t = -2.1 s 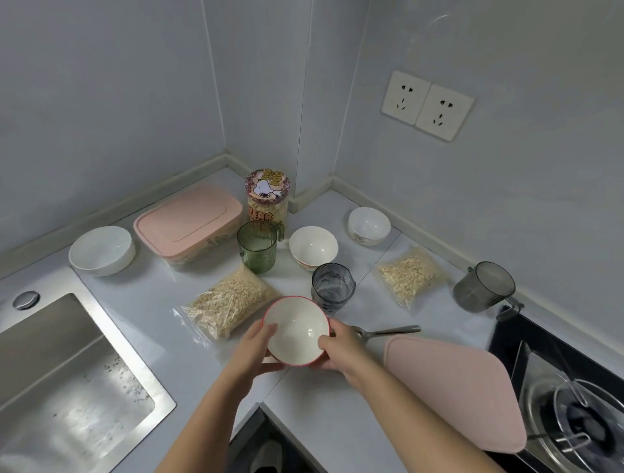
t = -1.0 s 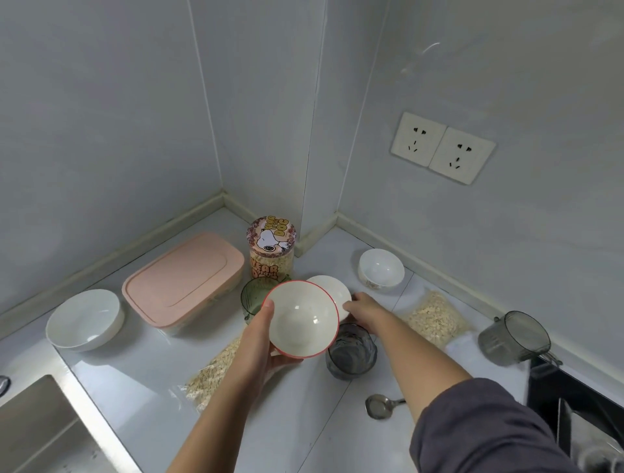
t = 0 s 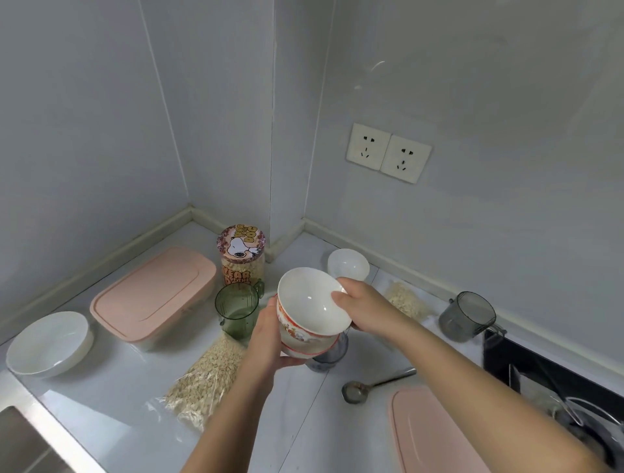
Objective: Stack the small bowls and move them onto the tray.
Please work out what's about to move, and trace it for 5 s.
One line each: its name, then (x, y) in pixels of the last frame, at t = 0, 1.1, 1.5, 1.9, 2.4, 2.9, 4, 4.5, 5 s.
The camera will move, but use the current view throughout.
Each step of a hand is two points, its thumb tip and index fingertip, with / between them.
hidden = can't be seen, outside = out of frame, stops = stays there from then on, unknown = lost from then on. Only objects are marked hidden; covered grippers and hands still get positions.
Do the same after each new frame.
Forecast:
red-rimmed bowl: (306, 343) (348, 362) outside outside hidden hidden outside outside outside
white bowl with orange pattern: (312, 304) (356, 330) (494, 444) outside hidden hidden outside outside outside
left hand: (285, 292)/(294, 297) (328, 293)/(346, 313) (469, 405)/(465, 408) outside outside unknown
right hand: (335, 292)/(338, 303) (372, 336)/(362, 330) (509, 447)/(487, 427) outside unknown

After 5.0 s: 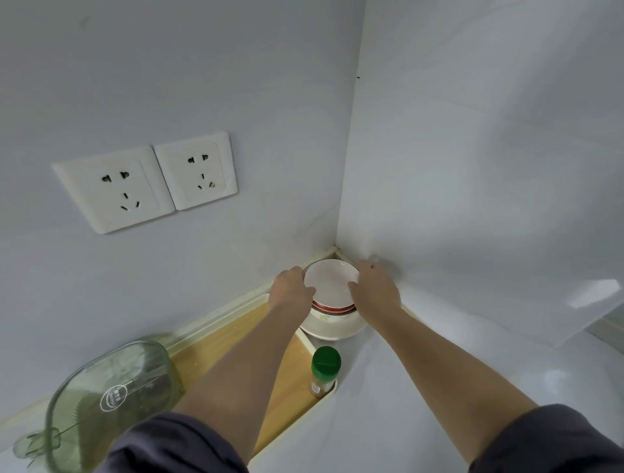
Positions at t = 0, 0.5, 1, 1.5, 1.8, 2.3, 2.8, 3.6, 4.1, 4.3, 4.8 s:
left hand: (308, 285)/(304, 280) (157, 440)/(160, 409) unknown
right hand: (353, 278)/(360, 266) (255, 358)/(248, 346) unknown

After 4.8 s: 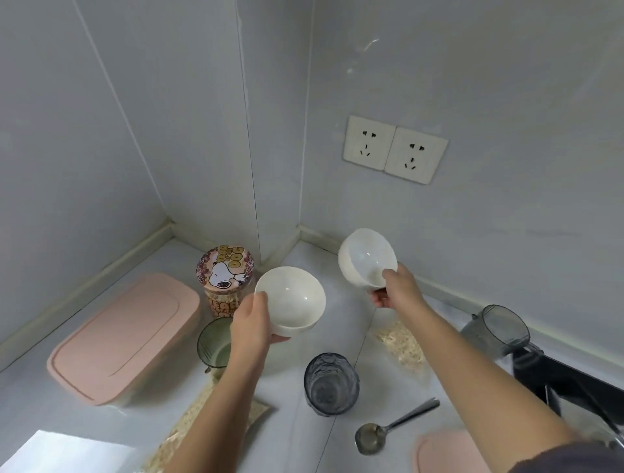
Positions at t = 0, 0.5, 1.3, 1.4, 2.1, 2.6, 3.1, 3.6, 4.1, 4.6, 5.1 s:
plain white bowl: (291, 300) (399, 391) outside outside hidden hidden hidden hidden outside outside outside
small white bowl: (368, 258) (406, 332) outside outside hidden hidden hidden hidden outside outside outside
left hand: (261, 294)/(270, 291) (361, 325)/(373, 322) outside outside unknown
right hand: (388, 279)/(379, 268) (447, 339)/(428, 337) outside outside unknown

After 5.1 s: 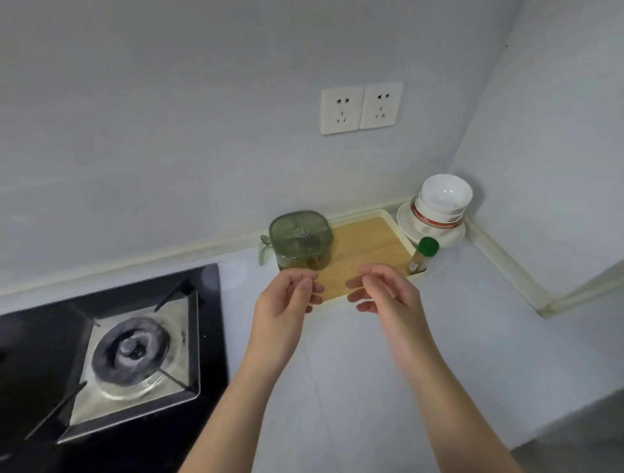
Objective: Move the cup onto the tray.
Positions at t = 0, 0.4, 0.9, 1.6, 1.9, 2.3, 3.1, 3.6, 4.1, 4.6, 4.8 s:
left hand: (303, 284)/(318, 282) outside unknown
right hand: (365, 280)/(355, 276) outside unknown

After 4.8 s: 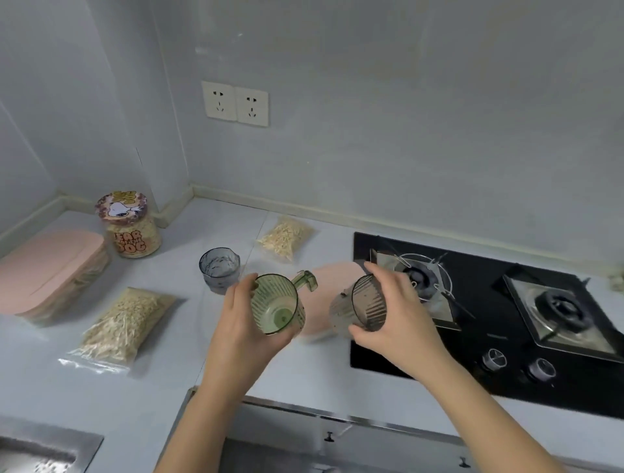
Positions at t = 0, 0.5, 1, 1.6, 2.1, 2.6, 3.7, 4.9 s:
green ribbed cup: (276, 304) (410, 358) outside outside outside outside outside outside
gray ribbed cup with handle: (359, 306) (470, 393) outside outside outside outside outside outside
left hand: (298, 327)/(262, 275) (442, 401)/(405, 318) outside outside outside outside outside outside
right hand: (348, 327)/(365, 260) (494, 441)/(517, 374) outside outside outside outside outside outside

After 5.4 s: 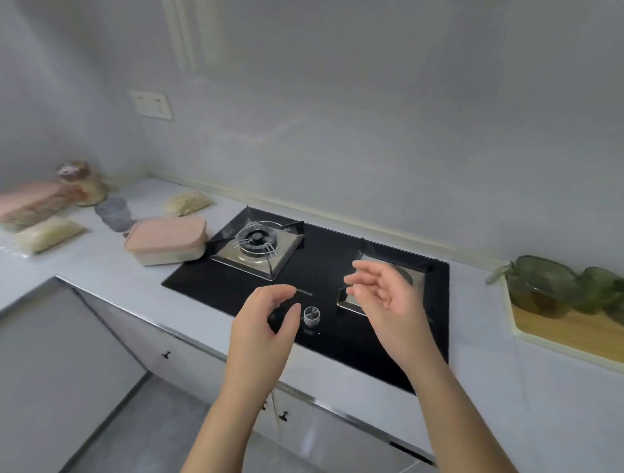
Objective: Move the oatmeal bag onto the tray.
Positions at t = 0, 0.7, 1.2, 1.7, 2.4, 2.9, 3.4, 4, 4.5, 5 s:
large oatmeal bag: (46, 235) (46, 235) (46, 235) (46, 235) (58, 207) (126, 187) (136, 196) (161, 204) (155, 195) (110, 190)
small oatmeal bag: (187, 203) (187, 203) (187, 203) (187, 203) (187, 203) (187, 199) (186, 193) (179, 205) (170, 193) (133, 191)
left hand: (297, 307)/(300, 292) (59, 267)/(61, 255) outside (1, 249)/(1, 258) (43, 178)/(43, 185) (110, 163)/(109, 168) (127, 169)/(124, 175) (156, 177)/(151, 181) (149, 170)/(141, 173) (101, 151)/(84, 155)
right hand: (355, 289)/(349, 267) (113, 234)/(103, 220) (29, 208)/(16, 200) (23, 203)/(7, 194) (105, 183)/(98, 178) (156, 211)/(164, 200) (166, 190)/(167, 189) (175, 184)/(175, 186) (165, 172)/(161, 174) (116, 150)/(109, 156)

